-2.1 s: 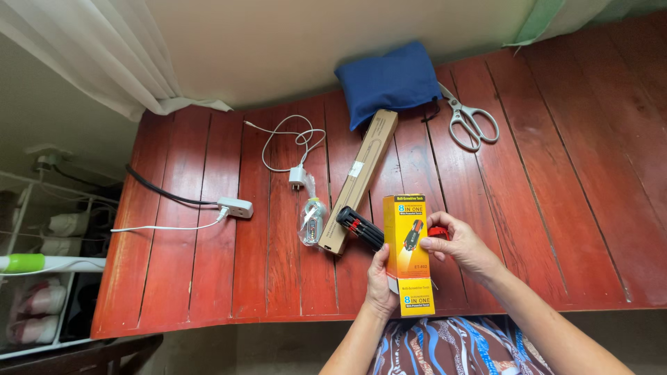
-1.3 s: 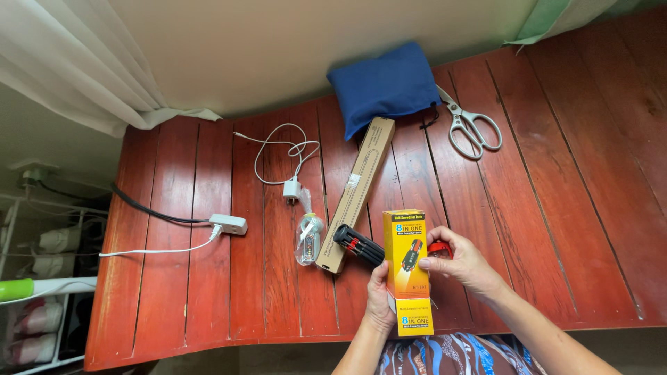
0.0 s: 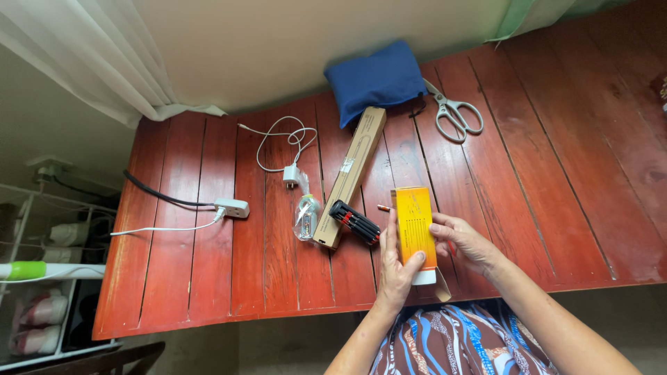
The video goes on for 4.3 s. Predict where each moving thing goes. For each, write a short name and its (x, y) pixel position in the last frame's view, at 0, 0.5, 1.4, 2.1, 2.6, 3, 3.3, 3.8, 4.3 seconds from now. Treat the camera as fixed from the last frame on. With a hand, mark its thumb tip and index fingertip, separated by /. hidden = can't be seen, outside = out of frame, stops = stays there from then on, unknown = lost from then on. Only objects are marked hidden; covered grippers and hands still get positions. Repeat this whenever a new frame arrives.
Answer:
left hand: (420, 256)/(390, 211) (416, 259)/(382, 220) (419, 244)/(409, 226) (415, 246)/(403, 231) stops
right hand: (431, 227)/(417, 218) (432, 229)/(417, 222) (423, 218)/(406, 226) (417, 218)/(402, 229) stops

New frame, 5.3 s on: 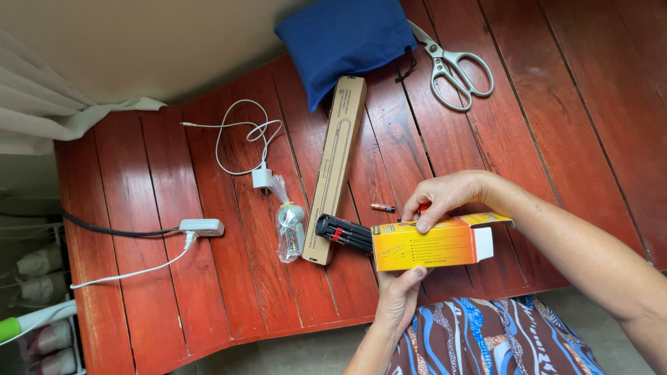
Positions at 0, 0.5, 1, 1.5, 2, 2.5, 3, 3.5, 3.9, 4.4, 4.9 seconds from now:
yellow product box: (425, 244) (429, 253) (441, 272) (448, 293) (449, 296) (454, 295) (451, 291) (451, 287) (450, 277) (445, 258) (442, 252)
red battery cap: (423, 207) (427, 214) (438, 229) (445, 246) (448, 250) (451, 248) (449, 244) (448, 241) (446, 233) (444, 218) (441, 214)
left hand: (422, 269)/(410, 237) (427, 281)/(412, 243) (440, 308)/(419, 259) (449, 334)/(427, 279) (449, 336)/(428, 284) (453, 336)/(433, 284) (451, 333)/(431, 281) (450, 329)/(430, 277) (448, 315)/(432, 266) (441, 291)/(427, 249) (437, 280)/(425, 242)
right hand: (422, 234)/(407, 232) (426, 245)/(411, 240) (438, 266)/(419, 250) (446, 286)/(429, 266) (447, 290)/(428, 268) (451, 288)/(429, 264) (450, 283)/(429, 260) (448, 278)/(429, 258) (449, 268)/(431, 253) (442, 249)/(429, 241) (440, 242)/(425, 237)

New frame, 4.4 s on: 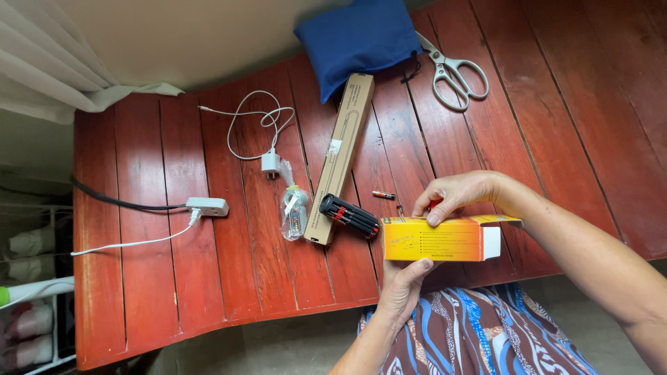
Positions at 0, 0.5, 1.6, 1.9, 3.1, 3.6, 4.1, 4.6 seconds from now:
yellow product box: (434, 239) (432, 234) (432, 229) (435, 226) (446, 193) (477, 205) (469, 224) (456, 212)
left hand: (429, 262)/(418, 230) (426, 253)/(416, 224) (425, 246)/(417, 219) (427, 240)/(420, 215) (394, 244)/(393, 233) (434, 228)/(399, 176) (440, 239)/(434, 187) (438, 223)/(428, 179)
right hand: (432, 228)/(419, 229) (430, 222)/(416, 225) (431, 216)/(418, 222) (433, 212)/(420, 218) (456, 171)/(439, 176) (461, 193)/(439, 197) (471, 201)/(453, 200) (472, 225)/(461, 196)

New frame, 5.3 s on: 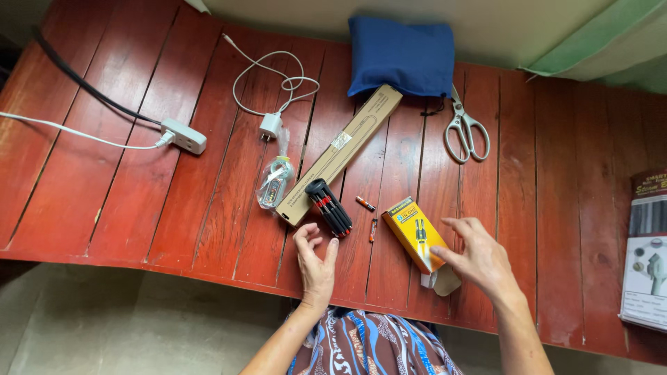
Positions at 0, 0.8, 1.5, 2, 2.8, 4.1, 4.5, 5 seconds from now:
yellow product box: (417, 236) (421, 223) (433, 206) stops
black multi-screwdriver flashlight: (328, 207) (332, 208) (368, 257) (370, 261) (372, 263) (364, 255) (353, 231) (354, 216)
left hand: (334, 240)/(315, 225) (347, 218)/(329, 200) (381, 267)/(372, 242) (380, 269)/(372, 243) (385, 265)/(375, 251) (378, 259)/(366, 245) (369, 238)/(358, 223) (365, 224)/(357, 211)
right hand: (433, 252)/(446, 218) (420, 258)/(442, 214) (413, 247)/(405, 228) (401, 243)/(397, 231) (387, 282)/(383, 267) (379, 274)/(376, 261) (372, 251)/(366, 237) (367, 236)/(366, 220)

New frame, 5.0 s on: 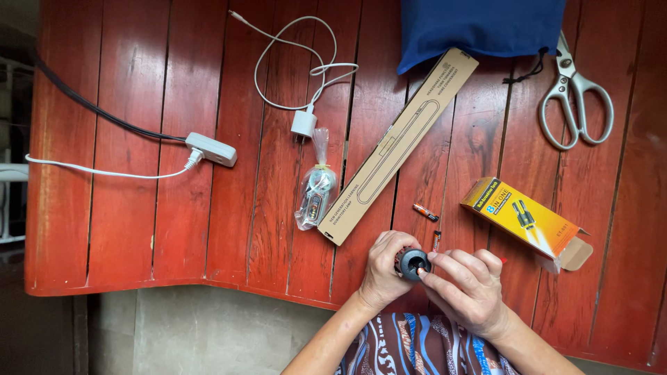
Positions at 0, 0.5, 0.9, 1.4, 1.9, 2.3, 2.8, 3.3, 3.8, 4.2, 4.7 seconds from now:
yellow product box: (520, 218) (520, 218) (520, 218) (520, 218) (520, 218) (507, 205) (471, 235) (473, 259) (476, 276) (481, 285) (482, 294)
black multi-screwdriver flashlight: (412, 264) (409, 259) (402, 265) (413, 273) (408, 269) (409, 268) (417, 269) (399, 278) (403, 306) (406, 319) (407, 330)
left hand: (425, 259)/(415, 248) (422, 256)/(411, 244) (423, 264)/(412, 251) (442, 272)/(427, 259) (435, 267)/(423, 253) (437, 267)/(423, 254) (444, 270)/(430, 256) (425, 277)/(412, 245) (426, 300)/(422, 283) (427, 313)/(424, 297) (429, 323)/(426, 310)
right hand: (427, 282)/(427, 272) (421, 279)/(422, 266) (431, 297)/(423, 279) (440, 308)/(434, 293) (437, 307)/(434, 290) (527, 245)/(568, 203) (507, 264)/(493, 227) (518, 278)/(487, 240) (525, 296)/(493, 262) (530, 314)/(499, 274) (531, 327)/(500, 285)

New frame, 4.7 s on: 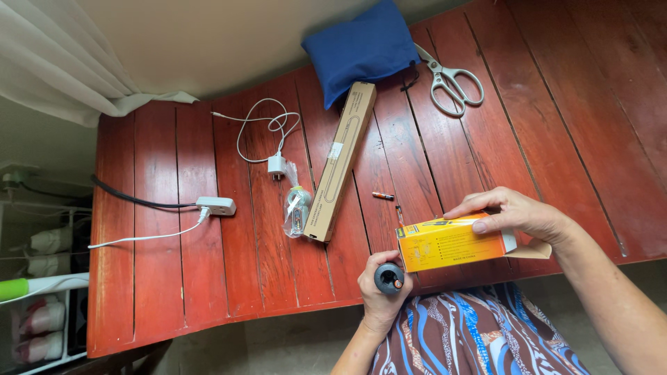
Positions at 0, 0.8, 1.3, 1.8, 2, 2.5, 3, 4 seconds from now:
yellow product box: (453, 243) (453, 235) (444, 222) (445, 215) (448, 213) (453, 211) (448, 208) (438, 203)
black multi-screwdriver flashlight: (389, 278) (386, 275) (380, 253) (401, 282) (406, 278) (399, 253) (391, 240) (381, 235)
left hand: (406, 269)/(394, 254) (398, 285)/(392, 260) (388, 257)/(389, 242) (393, 290)/(408, 274) (399, 276)/(412, 276) (371, 223)/(406, 244) (417, 244)/(402, 237) (407, 237)/(392, 230)
right hand: (473, 234)/(449, 219) (474, 227)/(452, 215) (467, 214)/(446, 204) (468, 208)/(448, 200) (470, 208)/(450, 198) (474, 205)/(456, 194) (469, 204)/(451, 193) (461, 200)/(443, 193)

